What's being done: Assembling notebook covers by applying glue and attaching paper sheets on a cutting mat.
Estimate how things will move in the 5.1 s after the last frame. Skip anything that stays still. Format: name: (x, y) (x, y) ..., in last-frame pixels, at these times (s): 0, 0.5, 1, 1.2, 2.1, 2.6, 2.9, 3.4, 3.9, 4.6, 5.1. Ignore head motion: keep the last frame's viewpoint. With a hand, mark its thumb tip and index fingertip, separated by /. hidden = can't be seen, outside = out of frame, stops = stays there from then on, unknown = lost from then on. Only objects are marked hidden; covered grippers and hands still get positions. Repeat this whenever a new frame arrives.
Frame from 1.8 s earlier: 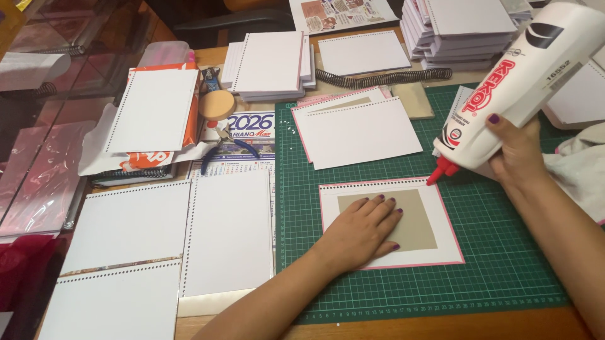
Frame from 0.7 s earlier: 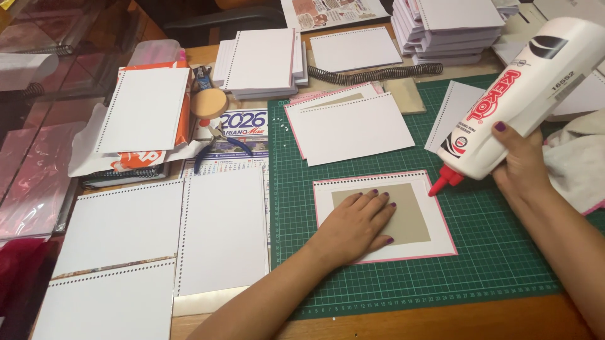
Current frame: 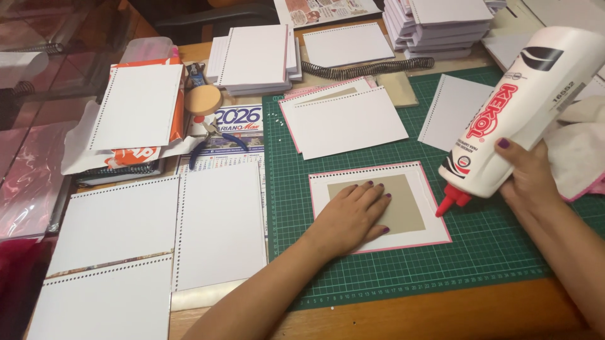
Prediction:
white glue bottle with red nozzle: (518, 115) (514, 132) (499, 81) (465, 82) (400, 113) (401, 120) (401, 128) (401, 141) (404, 151) (445, 147) (476, 143)
left hand: (387, 230)/(388, 196) (386, 230)/(388, 197) (383, 224)/(387, 197) (326, 193)/(325, 191) (307, 198)/(297, 199) (307, 200)/(296, 201) (304, 202)/(294, 202) (307, 204)/(296, 203) (308, 204)/(296, 203) (350, 231)/(352, 208) (349, 239)/(349, 212)
right hand: (496, 141)/(505, 113) (494, 157)/(497, 125) (501, 92)/(485, 75) (439, 104)/(449, 81) (363, 133)/(399, 103) (368, 143)/(399, 111) (371, 149)/(397, 118) (376, 162)/(393, 133) (380, 173)/(394, 142) (428, 170)/(439, 139) (458, 166)/(473, 127)

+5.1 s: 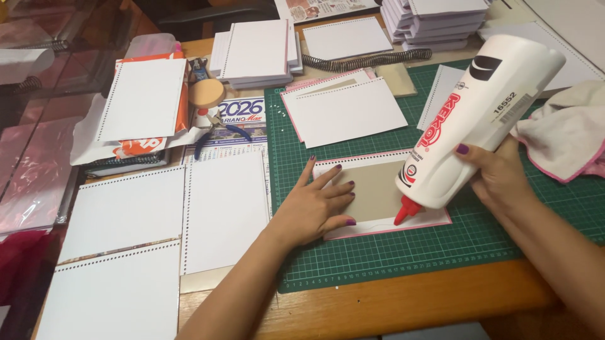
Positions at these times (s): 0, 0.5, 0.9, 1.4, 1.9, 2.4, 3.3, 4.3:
white glue bottle with red nozzle: (475, 125) (502, 118) (501, 114) (502, 104) (510, 80) (346, 70) (254, 74) (258, 75)
left hand: (353, 221)/(352, 196) (352, 220)/(353, 196) (353, 221)/(352, 196) (352, 220)/(351, 196) (351, 218)/(351, 197) (353, 221)/(349, 197) (354, 225)/(349, 195) (309, 173)/(317, 151)
right hand: (457, 147)/(472, 110) (485, 139)/(493, 107) (482, 139)/(492, 100) (484, 133)/(494, 92) (478, 125)/(500, 68) (344, 65)/(321, 85) (253, 87)/(238, 96) (437, 143)/(432, 121)

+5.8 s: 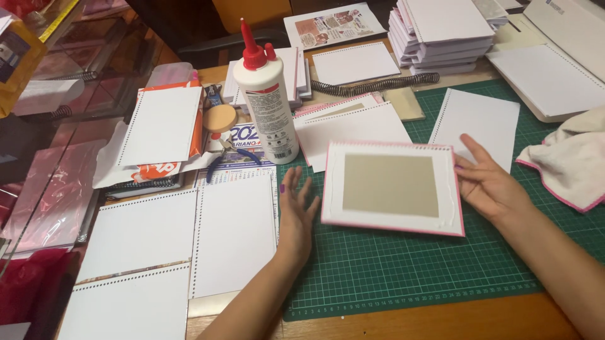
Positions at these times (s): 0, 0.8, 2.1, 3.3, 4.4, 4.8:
pink-edged notebook cover with grey centre: (390, 187) (362, 153) (372, 184) (372, 186) (368, 176) (370, 174)
left hand: (282, 188)/(292, 169) (354, 165)/(326, 137) (355, 187)/(348, 147) (353, 188)/(349, 147) (349, 180)/(339, 142) (349, 179)/(339, 141)
right hand: (456, 175)/(460, 136) (460, 159)/(478, 120) (421, 187)/(398, 158) (445, 159)/(428, 134) (440, 175)/(414, 160) (451, 174)/(413, 175)

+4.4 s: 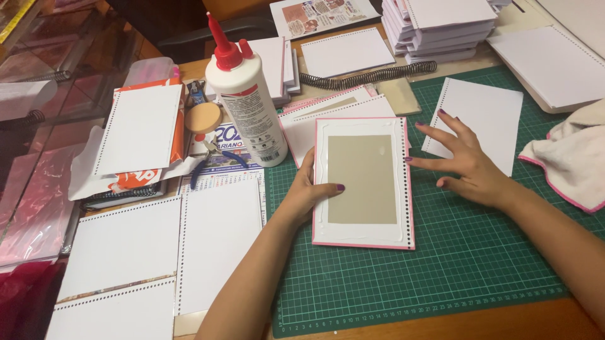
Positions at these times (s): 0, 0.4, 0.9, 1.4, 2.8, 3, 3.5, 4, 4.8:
pink-edged notebook cover with grey centre: (362, 180) (364, 178) (362, 177) (359, 175) (360, 176) (360, 176) (361, 178) (358, 172) (353, 162)
left hand: (340, 189)/(330, 145) (341, 188)/(329, 144) (340, 187)/(329, 145) (339, 186)/(327, 145) (344, 187)/(325, 141) (344, 187)/(325, 140) (344, 187)/(326, 140) (339, 185)/(323, 142) (336, 180)/(315, 139)
right hand: (439, 183)/(411, 165) (451, 185)/(410, 182) (436, 189)/(405, 167) (436, 227)/(408, 198) (430, 108)/(391, 98) (430, 104)/(389, 110) (425, 140)/(393, 140) (428, 198)/(396, 189) (436, 243)/(407, 203)

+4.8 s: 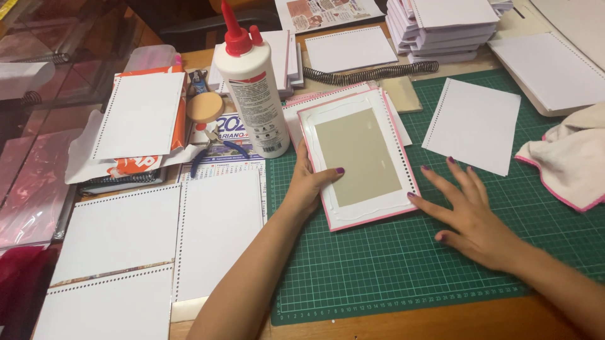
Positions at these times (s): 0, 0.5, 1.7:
right hand: (438, 237)/(410, 198) (407, 238)/(407, 182) (443, 245)/(409, 207)

